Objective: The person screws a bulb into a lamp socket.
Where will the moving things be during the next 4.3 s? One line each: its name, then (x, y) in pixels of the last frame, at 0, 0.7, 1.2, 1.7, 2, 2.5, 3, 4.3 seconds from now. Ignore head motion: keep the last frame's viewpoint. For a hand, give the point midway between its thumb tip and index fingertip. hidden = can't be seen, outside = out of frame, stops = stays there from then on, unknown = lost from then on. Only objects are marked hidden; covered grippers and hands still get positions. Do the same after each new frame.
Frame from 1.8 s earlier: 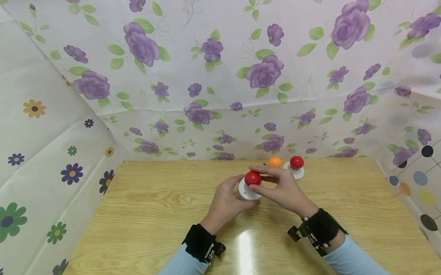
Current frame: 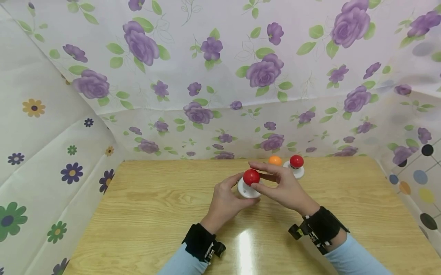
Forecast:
red light bulb: (251, 177) (251, 178) (251, 177) (250, 176) (250, 177) (252, 179) (250, 177) (243, 164)
white round lamp socket: (247, 189) (248, 190) (248, 189) (247, 189) (246, 188) (248, 190) (247, 189) (243, 174)
left hand: (250, 184) (251, 185) (250, 185) (250, 184) (250, 184) (250, 185) (249, 184) (243, 173)
right hand: (249, 176) (247, 177) (247, 176) (247, 176) (247, 175) (247, 178) (246, 176) (257, 169)

